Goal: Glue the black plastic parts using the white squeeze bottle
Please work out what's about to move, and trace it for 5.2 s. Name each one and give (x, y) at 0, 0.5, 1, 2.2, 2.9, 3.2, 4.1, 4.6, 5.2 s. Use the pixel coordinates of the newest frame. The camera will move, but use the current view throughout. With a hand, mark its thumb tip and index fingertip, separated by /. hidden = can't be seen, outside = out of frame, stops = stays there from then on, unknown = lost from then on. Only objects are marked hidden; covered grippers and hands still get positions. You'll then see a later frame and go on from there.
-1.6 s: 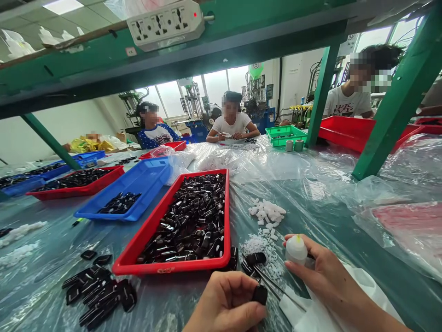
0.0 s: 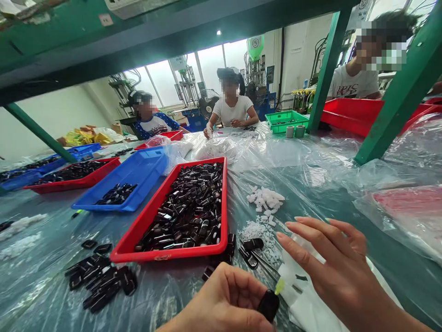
black plastic key-fob shell: (269, 305) (271, 309) (273, 314) (274, 315) (271, 313) (271, 310) (267, 311) (269, 316) (269, 317)
left hand: outside/(280, 310) outside/(284, 319) outside/(284, 321) outside/(282, 318) (272, 311)/(279, 307) outside/(271, 295) outside/(269, 311) outside/(274, 314) outside/(274, 318)
right hand: (316, 252)/(280, 243) (315, 253)/(282, 245) (315, 257)/(283, 251) (314, 256)/(283, 250) (315, 249)/(286, 243) (316, 250)/(286, 243) (318, 253)/(287, 247) stops

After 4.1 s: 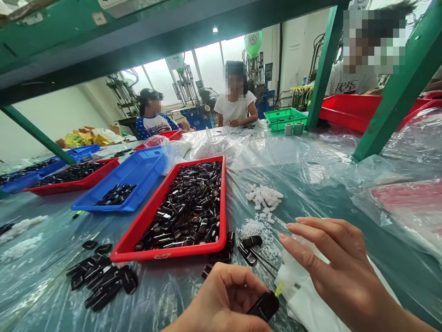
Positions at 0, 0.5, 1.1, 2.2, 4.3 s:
white squeeze bottle with yellow nozzle: (289, 276) (291, 278) (291, 278) (293, 236) (293, 236)
black plastic key-fob shell: (264, 307) (266, 311) (266, 312) (247, 272) (259, 294)
left hand: outside/(266, 307) outside/(271, 310) outside/(271, 313) (267, 283)/(247, 273) (269, 313)/(265, 304)
right hand: (315, 249)/(284, 244) (316, 250)/(284, 244) (317, 252)/(284, 247) (291, 233)/(305, 201) (266, 292)/(274, 292)

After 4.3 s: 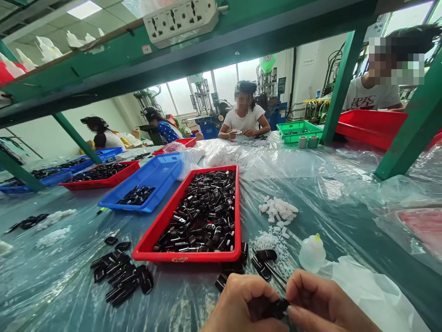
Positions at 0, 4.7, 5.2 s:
black plastic key-fob shell: (276, 309) (147, 309) hidden
black plastic key-fob shell: (221, 283) (221, 283) (227, 292)
left hand: outside/(282, 322) (159, 313)/(163, 306) (213, 296)/(225, 299)

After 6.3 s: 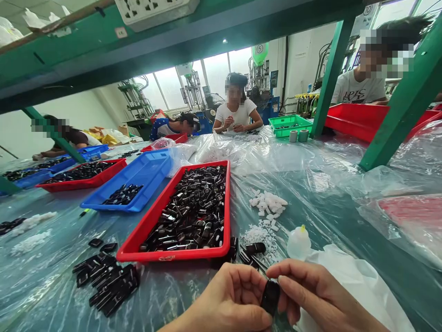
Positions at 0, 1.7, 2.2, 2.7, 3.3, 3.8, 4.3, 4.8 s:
white squeeze bottle with yellow nozzle: (299, 243) (298, 243) (295, 257) (294, 262) (295, 271) (296, 275) (298, 278) (298, 280)
black plastic key-fob shell: (270, 297) (257, 275) (266, 296) (267, 298) (270, 300) (272, 304) (274, 306) (275, 309)
left hand: (283, 326)/(273, 299) (271, 289)/(259, 280) (275, 315)/(266, 296) (278, 318)/(267, 301) (278, 320)/(269, 303) (282, 324)/(272, 305) (282, 325)/(272, 305) (279, 326)/(269, 301)
right hand: (275, 276)/(265, 283) (286, 250)/(285, 232) (315, 253)/(283, 233) (322, 251)/(282, 236) (311, 253)/(284, 243) (319, 259)/(287, 248) (324, 261)/(288, 249) (322, 262)/(290, 252)

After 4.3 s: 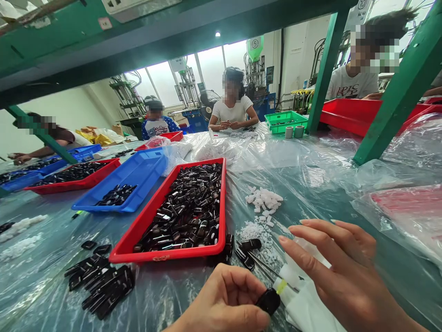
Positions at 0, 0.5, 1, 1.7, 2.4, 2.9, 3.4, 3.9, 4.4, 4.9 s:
black plastic key-fob shell: (269, 302) (271, 305) (269, 306) (263, 300) (263, 300) (264, 304) (265, 307) (265, 306) (259, 296) (253, 287)
left hand: (275, 322)/(266, 301) (272, 322)/(263, 297) (269, 299)/(274, 302) outside/(270, 288) outside/(274, 296) outside/(274, 300) outside/(273, 303) outside/(270, 299) (275, 326)/(268, 290) (272, 307)/(262, 280)
right hand: (317, 256)/(282, 246) (315, 257)/(284, 248) (319, 254)/(283, 246) (307, 249)/(283, 243) (312, 250)/(286, 244) (310, 253)/(285, 247) (314, 253)/(285, 251) (312, 253)/(284, 250) (314, 245)/(283, 241) (308, 249)/(281, 239)

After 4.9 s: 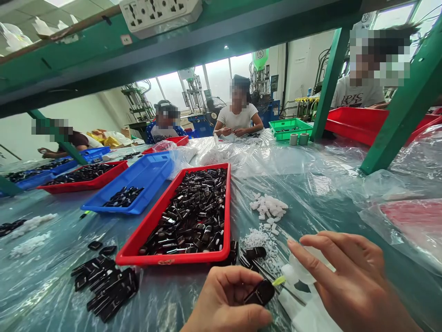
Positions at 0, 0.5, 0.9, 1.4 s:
white squeeze bottle with yellow nozzle: (297, 276) (297, 276) (298, 259) (302, 242)
black plastic key-fob shell: (260, 295) (260, 294) (251, 280) (250, 273)
left hand: (280, 317)/(268, 289) (279, 312)/(268, 289) (265, 290)/(254, 270) (251, 262)/(268, 277)
right hand: (316, 259)/(288, 248) (317, 259)/(289, 248) (322, 252)/(290, 239) (295, 246)/(293, 222)

